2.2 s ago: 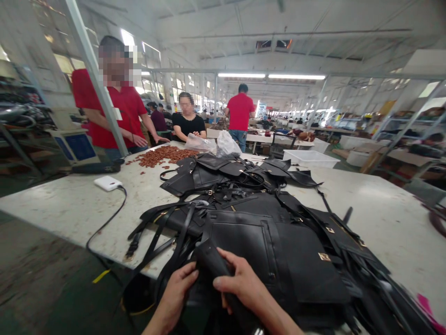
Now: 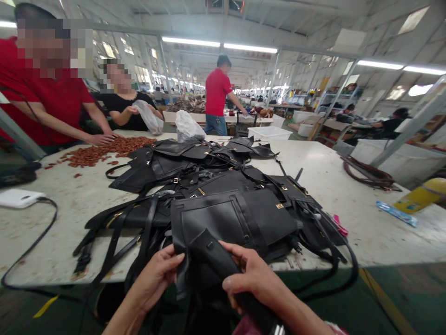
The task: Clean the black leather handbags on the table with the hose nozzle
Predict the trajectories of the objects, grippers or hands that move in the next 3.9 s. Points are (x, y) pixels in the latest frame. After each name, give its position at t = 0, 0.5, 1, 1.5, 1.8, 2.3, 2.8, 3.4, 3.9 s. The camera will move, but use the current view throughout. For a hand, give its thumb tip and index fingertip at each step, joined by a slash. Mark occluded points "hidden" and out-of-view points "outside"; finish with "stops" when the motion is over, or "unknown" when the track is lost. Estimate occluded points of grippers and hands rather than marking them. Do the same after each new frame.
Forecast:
black hose nozzle: (220, 262) (277, 273) (273, 281) (292, 273) (289, 255) (260, 213) (266, 197) (269, 210) (273, 209)
black leather handbag: (223, 226) (244, 214) (245, 218) (231, 234) (228, 233) (225, 236) (231, 232) (235, 227) (239, 226)
left hand: (187, 257)/(193, 244) (249, 258)/(246, 249) (247, 260)/(244, 251) (213, 254)/(209, 246) (217, 256)/(211, 246) (213, 256)/(209, 247) (201, 214)/(192, 200) (240, 196)/(241, 193) (244, 196)/(244, 194)
right hand: (225, 287)/(218, 242) (296, 321)/(271, 255) outside/(269, 261) (302, 308)/(291, 261) (296, 268)/(285, 244) (257, 206)/(252, 202) (262, 190)/(261, 182) (270, 216)/(268, 201) (275, 220)/(273, 203)

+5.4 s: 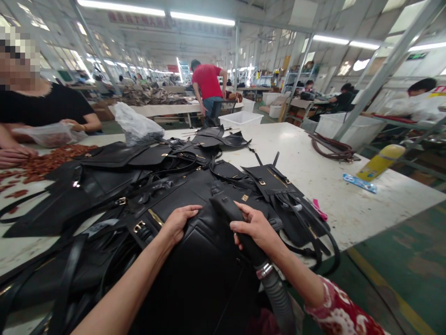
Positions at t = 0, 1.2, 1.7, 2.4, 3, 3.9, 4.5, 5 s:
black hose nozzle: (235, 221) (216, 213) (224, 235) (236, 226) (238, 233) (228, 225) (228, 250) (242, 235)
black leather handbag: (202, 265) (199, 264) (204, 275) (207, 270) (209, 272) (205, 266) (203, 272) (204, 267)
left hand: (200, 215)/(202, 208) (184, 204)/(196, 212) (194, 225)/(196, 219) (197, 218)/(197, 217) (194, 220)/(195, 220) (195, 214)/(197, 219) (200, 221)/(198, 205) (196, 218)/(196, 206)
right hand: (231, 226)/(231, 202) (208, 209)/(209, 192) (219, 240)/(212, 215) (232, 227)/(230, 204) (233, 242)/(232, 211) (220, 224)/(221, 200) (226, 264)/(215, 236) (238, 243)/(234, 214)

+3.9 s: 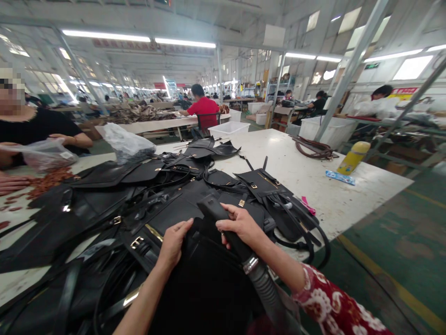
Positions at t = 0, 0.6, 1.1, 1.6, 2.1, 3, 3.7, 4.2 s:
black hose nozzle: (224, 226) (226, 249) (237, 234) (282, 248) (238, 258) (272, 240) (288, 265) (250, 278)
black leather handbag: (207, 270) (206, 277) (207, 274) (213, 277) (206, 277) (206, 266) (183, 241) (178, 241)
left hand: (193, 221)/(196, 227) (199, 227)/(195, 213) (195, 225)/(193, 215) (198, 234)/(202, 220) (196, 224)/(198, 218) (192, 243)/(194, 239) (208, 264)/(224, 251) (201, 272)/(209, 265)
right hand: (217, 226)/(216, 205) (225, 260)/(214, 238) (234, 240)/(229, 216) (281, 251)/(275, 226) (242, 280)/(236, 240) (277, 253)/(271, 225) (309, 301)/(288, 255) (265, 311)/(247, 262)

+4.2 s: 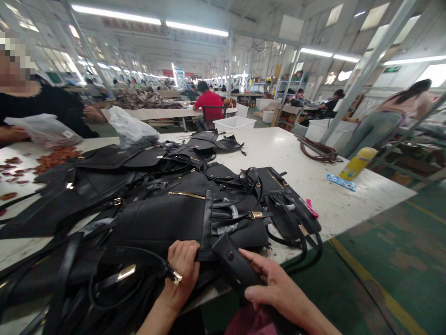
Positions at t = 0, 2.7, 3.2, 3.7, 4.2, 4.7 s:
black hose nozzle: (239, 267) hidden hidden hidden (219, 229) (214, 222)
black leather handbag: (174, 225) (119, 164) stops
black leather handbag: hidden (179, 210) (167, 207) (197, 252) (194, 258) (184, 260)
left hand: (193, 257)/(202, 251) (186, 187)/(193, 181) (164, 162)/(163, 166) (222, 223)/(230, 211) (197, 269)/(209, 253) (194, 275)/(206, 256)

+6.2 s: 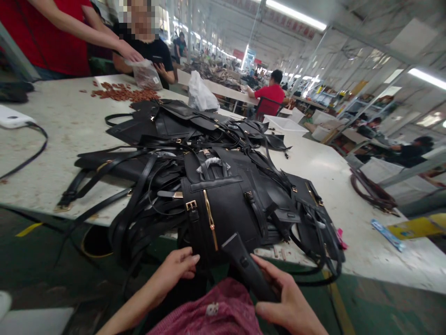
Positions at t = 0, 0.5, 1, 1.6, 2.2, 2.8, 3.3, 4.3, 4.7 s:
black hose nozzle: (247, 267) (242, 253) (231, 296) (284, 236) (265, 234) (257, 223) (265, 207) (289, 232) (302, 245)
black leather handbag: (224, 216) (227, 212) (235, 216) (232, 205) (224, 198) (220, 199) (214, 199) (190, 175) (257, 169)
left hand: (200, 254)/(197, 263) (204, 247)/(206, 256) (213, 252)/(214, 256) (214, 233)/(211, 224) (201, 221)/(198, 219) (201, 221)/(199, 219) (189, 225)/(187, 227) (133, 132)/(146, 124) (285, 157)/(278, 166)
right hand: (260, 308)/(249, 255) (243, 292)/(239, 244) outside/(235, 281) (283, 245)/(283, 225) (268, 246)/(262, 221) (256, 230)/(257, 209) (262, 210)/(255, 197) unknown

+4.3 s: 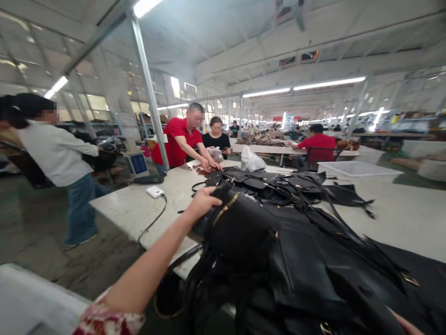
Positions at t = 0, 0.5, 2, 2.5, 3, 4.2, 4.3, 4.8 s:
black leather handbag: (254, 237) (316, 234) (318, 255) (312, 249) (319, 253) (326, 250) (324, 250) (317, 255)
left hand: (222, 207)/(227, 200) (346, 224)/(343, 233) (318, 290)/(324, 267) (314, 273)/(325, 270) (325, 313)/(339, 313) (329, 289)/(332, 296) (328, 303)/(334, 316) (311, 312)/(321, 325)

